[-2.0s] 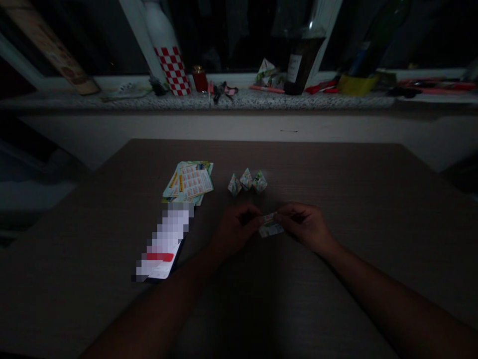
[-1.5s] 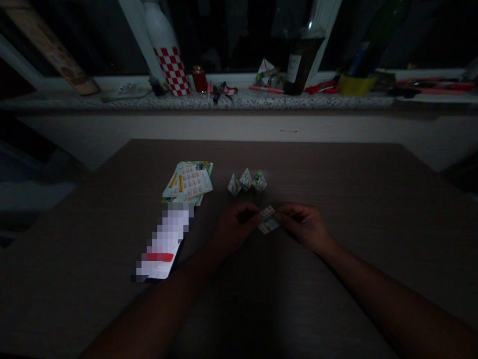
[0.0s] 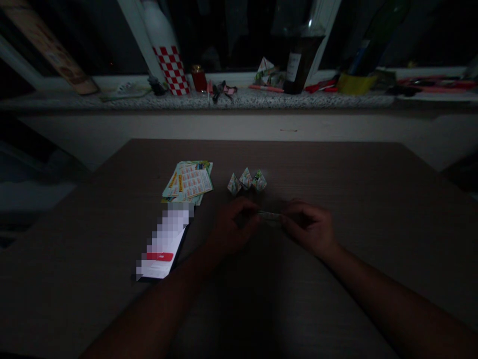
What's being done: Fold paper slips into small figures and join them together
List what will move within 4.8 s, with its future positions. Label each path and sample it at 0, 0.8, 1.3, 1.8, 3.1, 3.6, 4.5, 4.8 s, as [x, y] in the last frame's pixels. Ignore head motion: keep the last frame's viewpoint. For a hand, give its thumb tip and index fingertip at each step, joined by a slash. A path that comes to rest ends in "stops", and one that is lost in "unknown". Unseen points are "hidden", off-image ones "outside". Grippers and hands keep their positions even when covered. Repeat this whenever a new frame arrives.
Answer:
small folded printed paper slip: [270, 218] [272, 230] [268, 229] [271, 221] [271, 222] [273, 216] [274, 224] [275, 230]
left hand: [258, 217]/[258, 214] [269, 237]/[266, 235] [255, 226]/[257, 225] [263, 223]/[264, 208] [264, 215]/[264, 219] [264, 216]/[262, 202] [268, 228]/[268, 227] [274, 234]/[272, 234]
right hand: [282, 219]/[283, 220] [273, 243]/[272, 245] [282, 238]/[278, 240] [283, 219]/[284, 222] [282, 220]/[284, 221] [285, 209]/[288, 215] [281, 225]/[282, 224] [279, 233]/[282, 233]

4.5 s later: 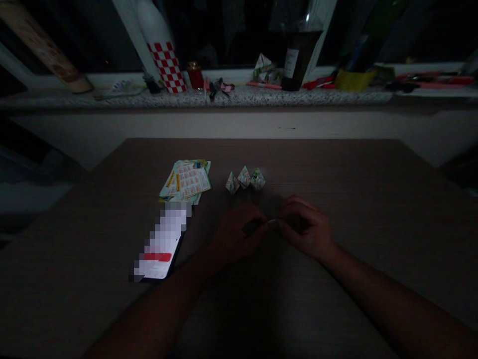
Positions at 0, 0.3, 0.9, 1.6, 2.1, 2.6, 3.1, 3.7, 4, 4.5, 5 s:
small folded printed paper slip: [273, 222] [273, 229] [269, 227] [273, 208] [272, 223] [272, 230] [254, 210] [269, 221] stops
left hand: [267, 226]/[266, 226] [273, 233]/[270, 233] [261, 218]/[262, 220] [262, 215]/[260, 208] [265, 224]/[265, 226] [272, 234]/[272, 236] [246, 206]/[246, 208] [257, 219]/[247, 228] [252, 227]/[266, 216] [262, 232]/[262, 225] [261, 228]/[260, 228]
right hand: [279, 223]/[280, 222] [278, 231]/[280, 231] [283, 226]/[290, 229] [283, 206]/[282, 207] [277, 224]/[275, 222] [277, 232]/[278, 235] [286, 217]/[290, 220] [276, 214]/[270, 213] [278, 213]/[269, 210] [274, 231]/[267, 219] [275, 227]/[271, 224]

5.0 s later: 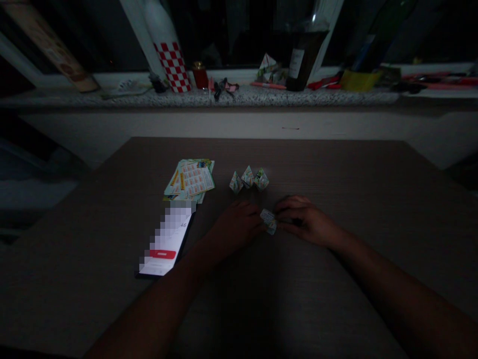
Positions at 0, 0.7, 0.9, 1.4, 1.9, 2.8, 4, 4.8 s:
left hand: [265, 227]/[263, 227] [261, 216]/[257, 215] [261, 216]/[257, 213] [259, 215]/[257, 212] [265, 217]/[263, 217] [273, 220]/[274, 226] [273, 220]/[271, 232] [268, 218]/[265, 229]
right hand: [279, 227]/[274, 223] [274, 214]/[276, 217] [273, 213]/[277, 217] [273, 213]/[270, 208] [273, 215]/[274, 213] [279, 215]/[279, 211] [275, 223]/[277, 226] [277, 221]/[275, 228]

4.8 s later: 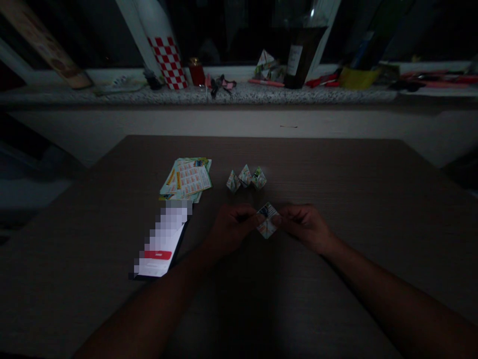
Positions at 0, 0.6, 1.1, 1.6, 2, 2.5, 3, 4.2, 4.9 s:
small folded printed paper slip: [267, 220] [267, 217] [268, 216] [269, 214] [267, 214] [270, 218] [266, 208] [270, 209] [264, 223]
left hand: [264, 218]/[261, 229] [268, 221]/[264, 225] [265, 216]/[263, 227] [262, 211]/[262, 220] [260, 208]/[259, 205] [263, 223]/[263, 210] [259, 217]/[260, 208] [262, 211]/[262, 217] [266, 214]/[267, 220]
right hand: [274, 221]/[271, 228] [274, 218]/[274, 228] [274, 217]/[276, 226] [276, 214]/[277, 223] [286, 207]/[275, 204] [277, 211]/[271, 204] [278, 219]/[275, 207] [276, 209]/[284, 219] [271, 220]/[283, 225]

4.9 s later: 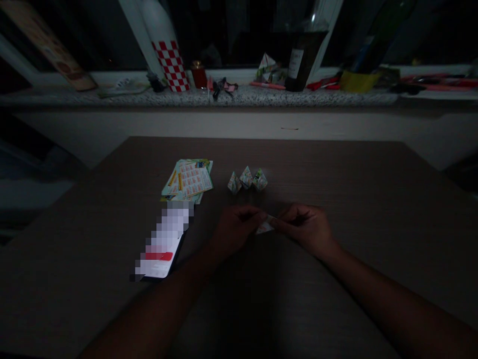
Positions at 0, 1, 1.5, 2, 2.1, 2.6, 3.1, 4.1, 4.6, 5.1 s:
small folded printed paper slip: [266, 224] [274, 221] [273, 220] [275, 219] [277, 219] [273, 218] [268, 220] [277, 230] [277, 232] [269, 234]
left hand: [268, 216]/[269, 222] [269, 215]/[269, 219] [267, 213]/[266, 217] [269, 214]/[269, 219] [269, 214]/[268, 219] [267, 212]/[265, 218] [264, 212]/[263, 215] [269, 218]/[267, 232] [270, 219]/[267, 235] [266, 216]/[261, 236]
right hand: [273, 222]/[284, 227] [279, 220]/[283, 248] [277, 225]/[287, 249] [269, 233]/[289, 251] [268, 233]/[289, 251] [267, 236]/[280, 249] [273, 225]/[269, 230] [276, 230]/[273, 221] [275, 228]/[273, 225] [273, 232]/[263, 226]

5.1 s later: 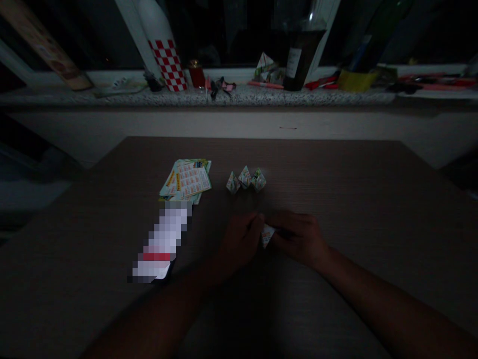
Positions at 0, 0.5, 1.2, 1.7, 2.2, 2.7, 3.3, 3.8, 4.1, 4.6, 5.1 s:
small folded printed paper slip: [267, 234] [271, 233] [267, 226] [272, 222] [275, 222] [271, 227] [270, 224] [265, 222] [264, 222] [262, 220] [267, 207]
left hand: [265, 216]/[260, 236] [267, 214]/[264, 237] [263, 210]/[265, 238] [269, 218]/[271, 235] [276, 225]/[275, 238] [269, 210]/[268, 231] [268, 211]/[264, 229] [265, 207]/[263, 224] [263, 208]/[261, 224] [260, 204]/[259, 219] [263, 200]/[265, 216]
right hand: [272, 232]/[262, 226] [266, 231]/[267, 235] [265, 241]/[262, 241] [277, 219]/[275, 230] [279, 213]/[281, 230] [273, 214]/[279, 232] [270, 208]/[270, 225] [270, 207]/[269, 225] [268, 207]/[268, 225] [264, 207]/[266, 227] [269, 205]/[265, 223]

